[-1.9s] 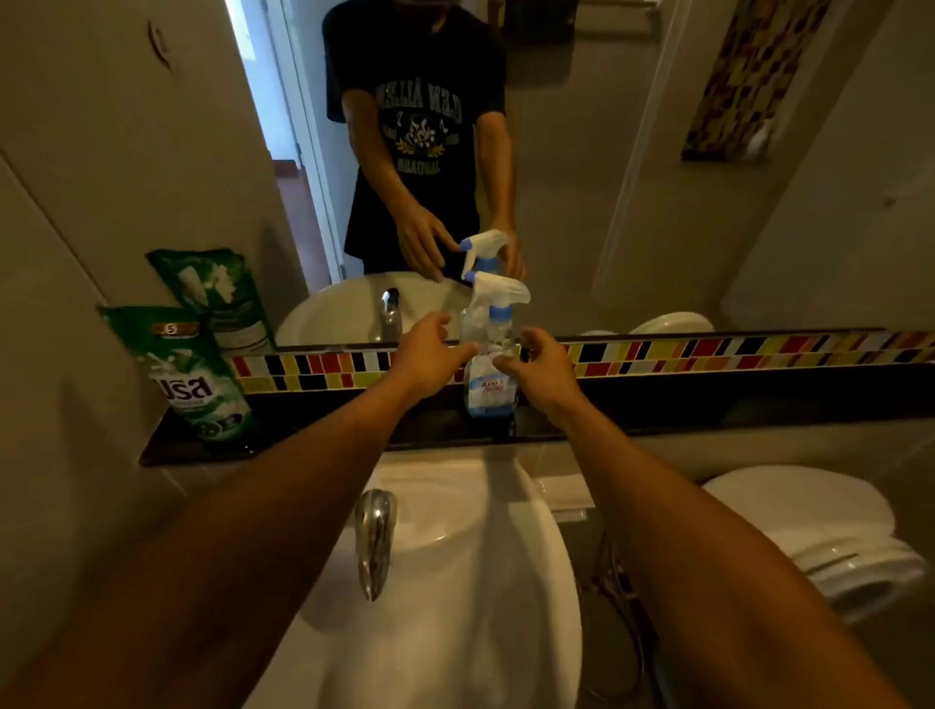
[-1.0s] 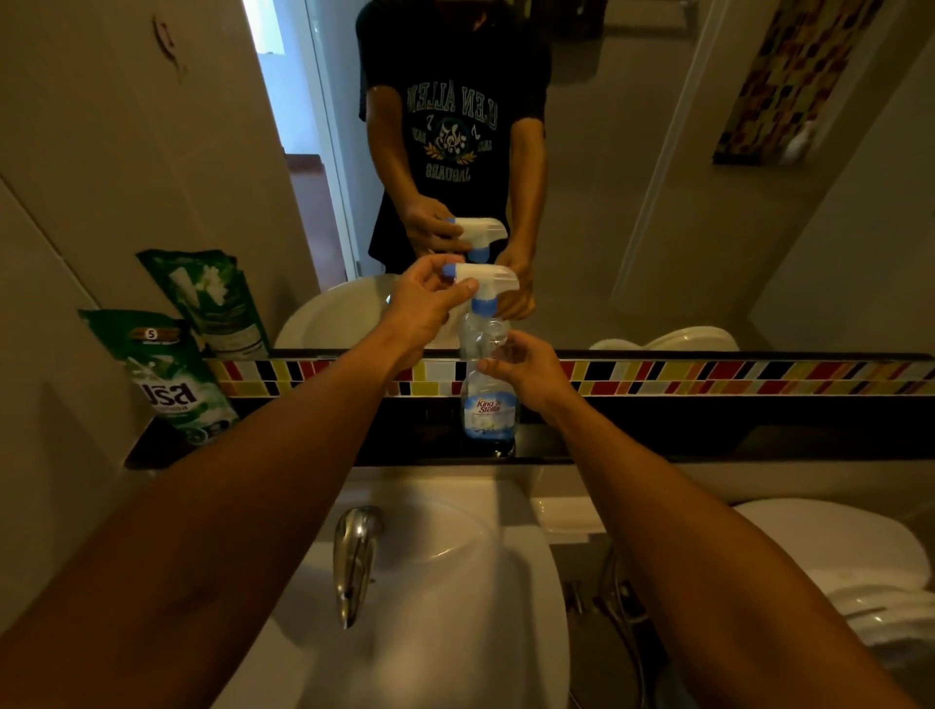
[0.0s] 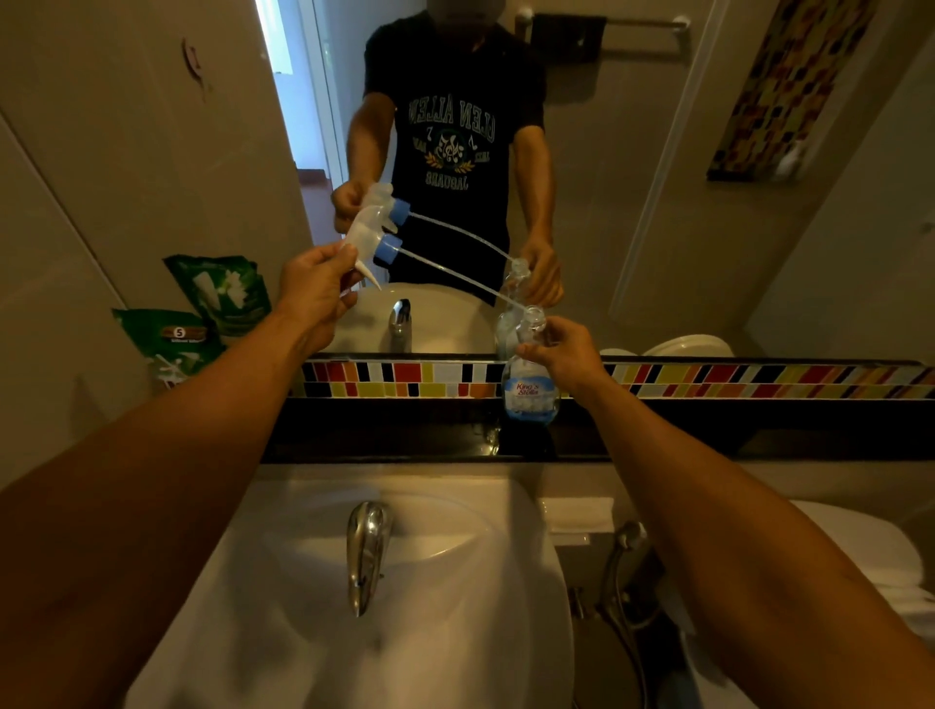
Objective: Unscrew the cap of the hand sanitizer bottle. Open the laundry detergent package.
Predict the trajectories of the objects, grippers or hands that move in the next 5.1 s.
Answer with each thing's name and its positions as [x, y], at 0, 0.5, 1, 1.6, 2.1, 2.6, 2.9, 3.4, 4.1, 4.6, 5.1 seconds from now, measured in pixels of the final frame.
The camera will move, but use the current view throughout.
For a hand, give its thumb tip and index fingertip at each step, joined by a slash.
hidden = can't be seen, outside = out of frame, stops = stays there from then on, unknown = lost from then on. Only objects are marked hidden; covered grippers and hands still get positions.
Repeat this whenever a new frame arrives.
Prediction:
clear plastic bottle with blue label: [530, 373] [519, 370] [459, 388] [400, 396] [396, 392] stops
white and blue spray nozzle with tube: [371, 237] [345, 296] [323, 371] [329, 414] [325, 415] [295, 426] hidden hidden hidden hidden hidden
green laundry detergent pouch: [172, 348] [172, 348] [172, 348] [172, 348] [172, 348] [172, 348] [172, 348] [175, 375] [218, 378] [285, 366] [294, 378]
left hand: [351, 248]/[356, 251] [329, 311]/[336, 309] [314, 389]/[322, 395] [324, 433]/[321, 430] [324, 434]/[320, 434] [221, 410]/[218, 411] [132, 368]/[119, 350] [131, 355]/[137, 340] [171, 336]/[181, 336] [246, 310]/[257, 305] [265, 316]/[270, 311]
right hand: [518, 351]/[523, 331] [515, 348]/[520, 329] [455, 363]/[459, 341] [385, 370]/[391, 348] [389, 382]/[408, 339] [300, 395]/[308, 384] [228, 378]/[240, 352] [230, 372]/[217, 373] [283, 366]/[268, 367] [305, 386]/[328, 349] [290, 405]/[337, 355]

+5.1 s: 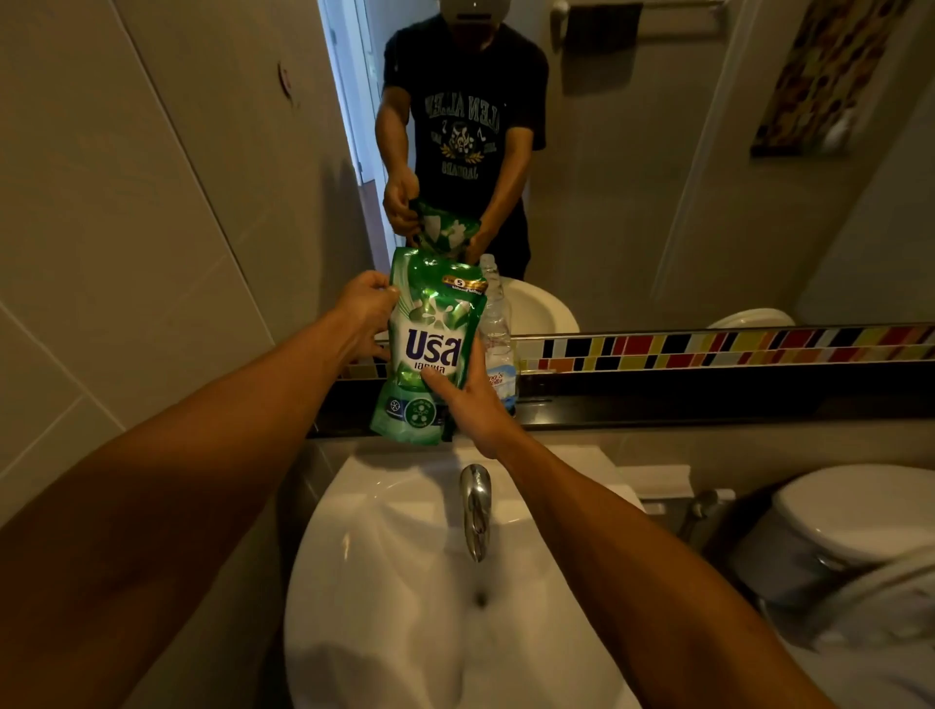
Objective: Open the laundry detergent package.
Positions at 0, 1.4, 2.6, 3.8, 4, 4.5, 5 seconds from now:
green laundry detergent pouch: [431, 345] [424, 330] [425, 326] [418, 324] stops
left hand: [398, 295]/[405, 289] [412, 268]/[416, 252] [417, 260]/[424, 246] [412, 257]/[421, 242] stops
right hand: [423, 371]/[455, 327] [428, 350]/[474, 318] [428, 345]/[473, 315] [423, 341]/[472, 310] stops

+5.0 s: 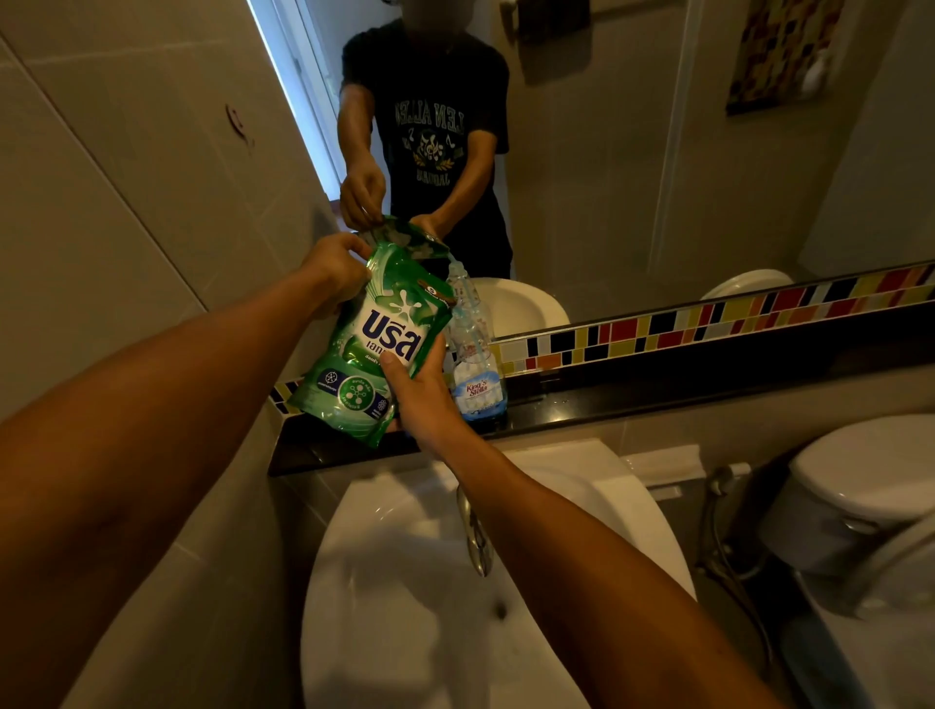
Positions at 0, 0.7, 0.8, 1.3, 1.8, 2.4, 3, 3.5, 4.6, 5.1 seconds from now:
green laundry detergent pouch: [378, 342] [376, 343] [376, 342] [375, 341] [376, 340] [378, 342] [403, 361] [420, 383] [304, 397] [271, 392]
left hand: [372, 274]/[375, 256] [368, 273]/[375, 257] [367, 274]/[375, 256] [367, 269]/[374, 253] [367, 268]/[376, 250] [367, 269]/[376, 258] [375, 301]/[374, 285] [377, 340]/[376, 327] [253, 384]/[258, 377] [227, 395]/[223, 389]
right hand: [385, 358]/[431, 323] [381, 360]/[426, 325] [382, 360]/[428, 325] [377, 356]/[426, 320] [376, 354]/[426, 320] [383, 360]/[429, 324] [400, 375]/[454, 336] [428, 397]/[465, 341] [343, 373]/[332, 375] [310, 365]/[298, 366]

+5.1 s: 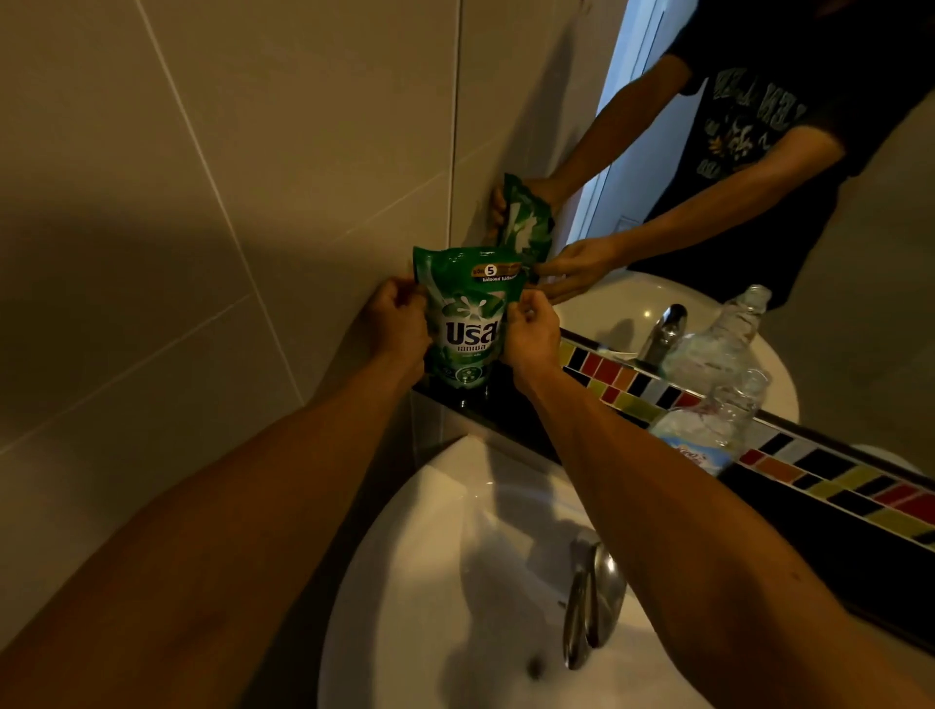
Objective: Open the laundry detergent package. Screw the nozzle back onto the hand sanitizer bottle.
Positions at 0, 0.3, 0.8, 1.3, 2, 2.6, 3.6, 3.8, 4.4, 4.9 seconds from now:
clear plastic bottle with blue label: [707, 428] [707, 428] [707, 428] [707, 428] [697, 435] [755, 490] [763, 546] [742, 532] [699, 508] [686, 500]
white and blue spray nozzle with tube: hidden hidden hidden [593, 424] [583, 414] [560, 326] [631, 261] [709, 290] [747, 337] [760, 323]
left hand: [424, 291]/[426, 285] [423, 295]/[433, 285] [525, 396]/[510, 375] [599, 430]/[578, 394] [587, 421]/[572, 414] [559, 336]/[551, 325] [625, 284]/[624, 230] [696, 323]/[704, 255] [721, 365]/[754, 298] [771, 373]/[771, 288]
right hand: [516, 308]/[505, 303] [505, 320]/[506, 293] [569, 414]/[598, 387] [710, 446]/[770, 434] [707, 420]/[723, 391] [768, 467]/[789, 436] [754, 508]/[777, 457] [732, 486]/[751, 443] [695, 451]/[708, 409] [688, 441]/[704, 395]

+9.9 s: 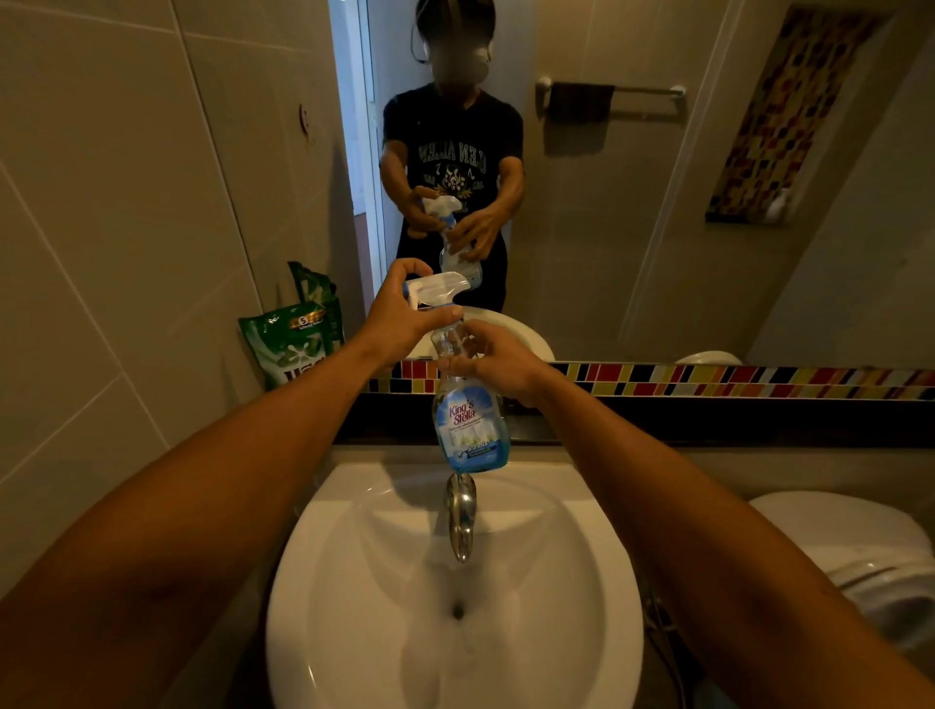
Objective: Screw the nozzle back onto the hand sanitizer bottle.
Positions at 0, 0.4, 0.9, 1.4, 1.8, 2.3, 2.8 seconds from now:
clear plastic bottle with blue label: [467, 408] [461, 413] [461, 413] [496, 383] [528, 377] [561, 377] [562, 379]
white and blue spray nozzle with tube: [438, 289] [432, 297] [444, 303] [502, 314] [538, 315] [561, 312] [567, 319]
left hand: [459, 310]/[432, 275] [456, 317]/[438, 279] [460, 325]/[446, 288] [467, 348]/[458, 328] [510, 387]/[518, 380] [549, 384]/[554, 377] [552, 390]/[554, 381]
right hand: [439, 363]/[444, 339] [439, 369]/[437, 347] [446, 373]/[443, 352] [488, 362]/[491, 341] [525, 357]/[527, 334] [556, 351]/[559, 333] [561, 365]/[564, 348]

